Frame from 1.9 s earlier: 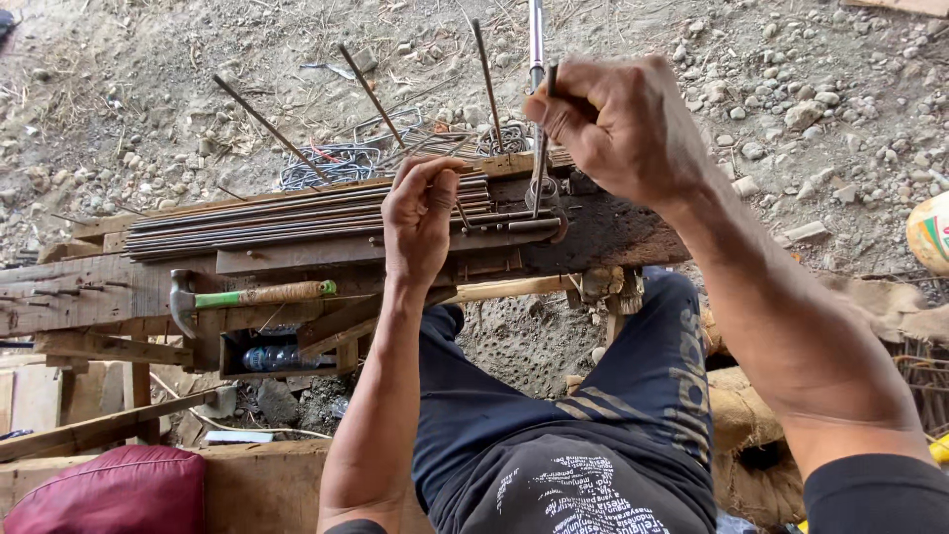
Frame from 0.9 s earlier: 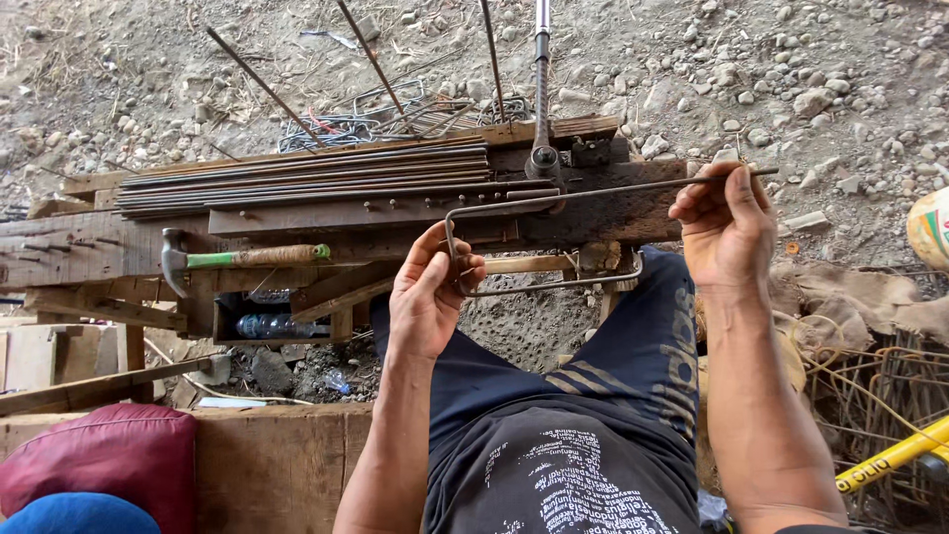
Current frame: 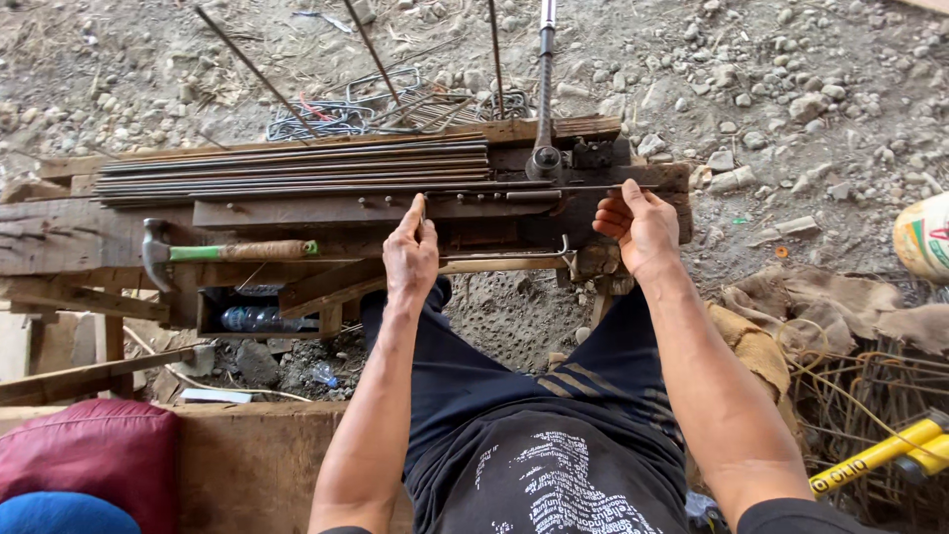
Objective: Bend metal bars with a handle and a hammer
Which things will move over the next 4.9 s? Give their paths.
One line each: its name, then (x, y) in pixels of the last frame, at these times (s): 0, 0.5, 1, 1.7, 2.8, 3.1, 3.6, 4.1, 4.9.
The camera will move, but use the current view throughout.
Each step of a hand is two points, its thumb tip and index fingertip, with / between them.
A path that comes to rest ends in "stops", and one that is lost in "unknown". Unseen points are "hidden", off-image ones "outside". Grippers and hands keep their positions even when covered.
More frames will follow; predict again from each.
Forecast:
bent steel bar (rectangular stirrup): (512, 190) (493, 192) (499, 194) (496, 192) (498, 200) (498, 202) (493, 199) stops
long metal bending handle: (546, 62) (546, 62) (551, 67) (708, 99) (766, 217) (779, 273) (771, 295) (768, 303) (762, 253)
left hand: (429, 222)/(424, 194) (425, 222)/(419, 195) (425, 224)/(416, 197) (425, 224)/(415, 197) (560, 264)/(553, 268) (559, 266)/(555, 266) (554, 267)/(556, 262) (553, 269)/(556, 262) (564, 276)/(559, 265)
right hand: (631, 180)/(613, 189) (618, 118)/(613, 128) (571, 97)/(541, 104) (723, 100)/(737, 109) (766, 232)/(794, 250) (762, 286)/(786, 295) (751, 304)/(782, 310) (750, 310)/(776, 315) (758, 273)/(783, 269)

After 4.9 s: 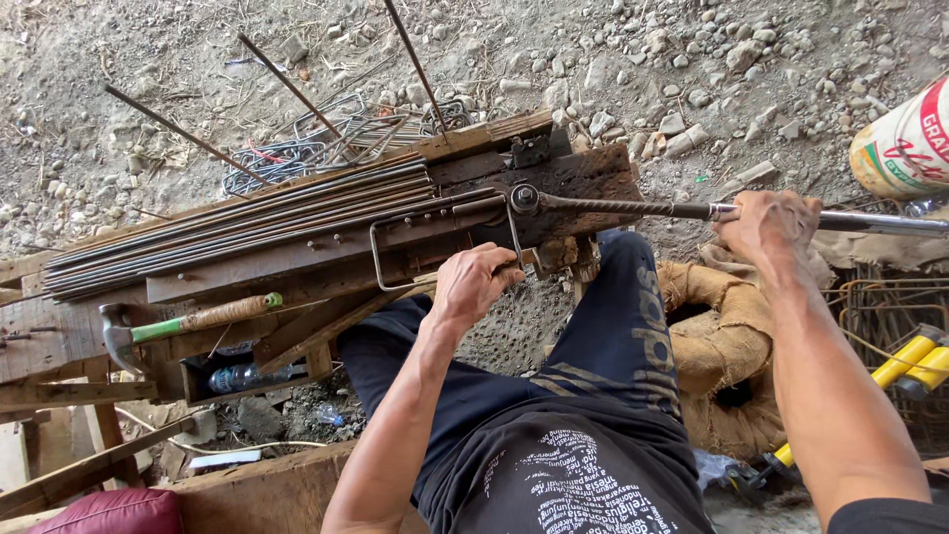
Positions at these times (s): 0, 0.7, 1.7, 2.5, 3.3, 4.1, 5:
bent steel bar (rectangular stirrup): (439, 212) (447, 215) (486, 266) (483, 264) (485, 268) (484, 262) (485, 254)
long metal bending handle: (715, 212) (710, 202) (712, 198) (704, 183) (619, 95) (617, 99) (704, 204)
left hand: (525, 274)/(518, 264) (416, 295)/(400, 218) (527, 356)/(510, 306) (539, 336)/(511, 283) (545, 334)/(523, 286) (542, 327)/(523, 281) (540, 321)/(520, 267)
right hand: (718, 232)/(741, 222) (727, 219)/(741, 211) (720, 208)/(744, 208) (720, 180)/(737, 194) (653, 68)/(665, 80) (648, 80)/(655, 77) (705, 219)/(737, 224)

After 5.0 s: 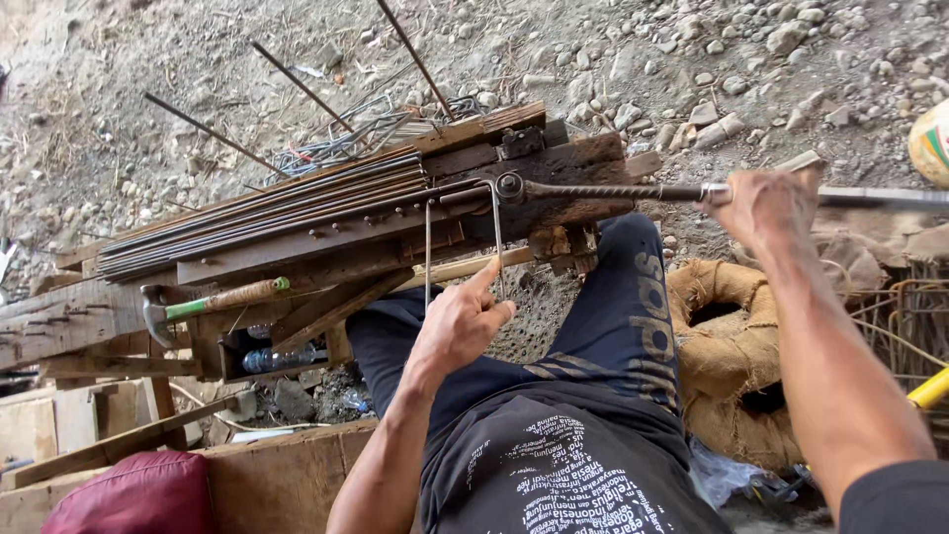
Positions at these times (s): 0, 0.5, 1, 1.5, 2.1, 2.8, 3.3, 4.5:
bent steel bar (rectangular stirrup): (463, 240) (463, 252) (455, 236) (419, 204) (271, 83) (344, 149) stops
long metal bending handle: (704, 193) (684, 321) (716, 240) (713, 233) (704, 220) (701, 224) (688, 205) (704, 192)
left hand: (509, 304)/(496, 253) (510, 310)/(499, 258) (500, 265)/(494, 241) (430, 184)/(425, 190) (233, 167)/(229, 163) (299, 167)/(279, 153) (226, 277)/(228, 269) (259, 216)/(257, 214)
right hand: (705, 208)/(739, 214) (666, 330)/(700, 345) (706, 261)/(734, 256) (724, 232)/(737, 238) (714, 220)/(736, 229) (714, 225)/(732, 228) (722, 214)/(734, 215) (731, 187)/(747, 199)

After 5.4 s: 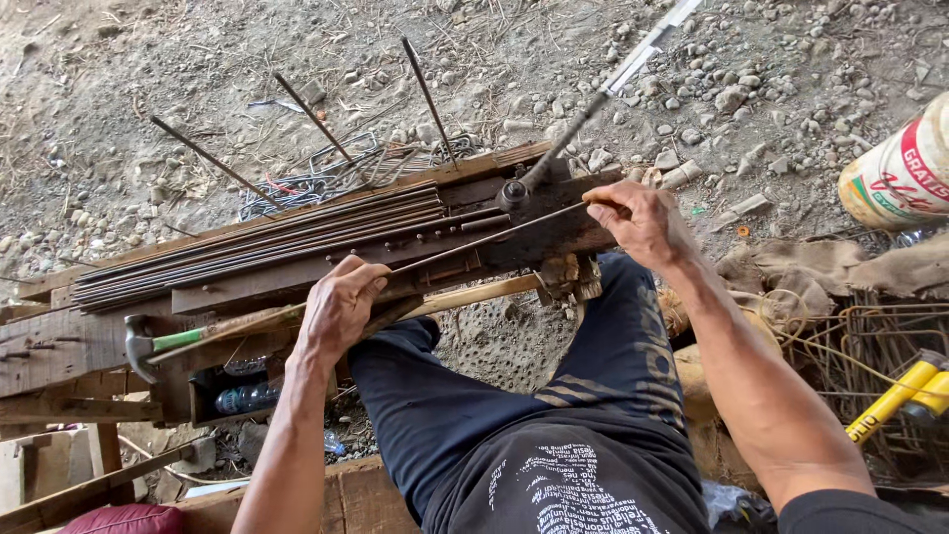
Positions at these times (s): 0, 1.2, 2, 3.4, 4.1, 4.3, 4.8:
long metal bending handle: (601, 96) (601, 96) (601, 96) (601, 96) (601, 96) (601, 96) (508, 121)
straight steel rod: (423, 263) (355, 247) (343, 248) (336, 253) (333, 254) stops
left hand: (385, 276)/(391, 271) (368, 249)/(358, 238) (361, 249)/(343, 231) (345, 251)/(343, 239) stops
right hand: (591, 207)/(584, 199) (526, 205)/(524, 206) (518, 206)/(518, 204) (523, 204)/(522, 204) (525, 181)/(522, 174) (502, 144)/(478, 132) (509, 121)/(517, 129)

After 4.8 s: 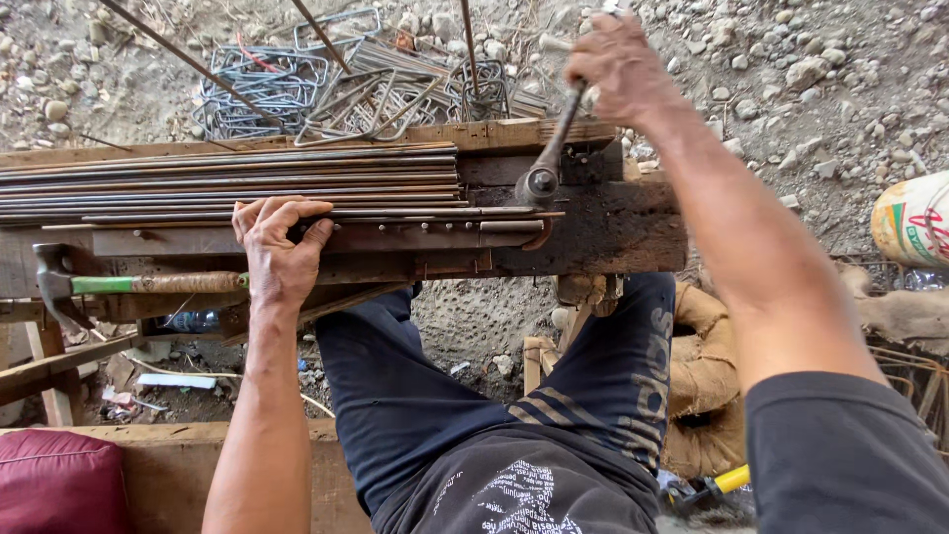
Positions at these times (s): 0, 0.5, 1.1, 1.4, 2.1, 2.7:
long metal bending handle: (578, 86) (708, 110) (745, 140) (778, 233) (750, 378) (775, 308)
right hand: (574, 76)/(582, 91) (744, 95)/(755, 108) (779, 133)/(801, 135) (809, 266)/(848, 276) (721, 371)/(749, 385) (747, 340)/(805, 297)

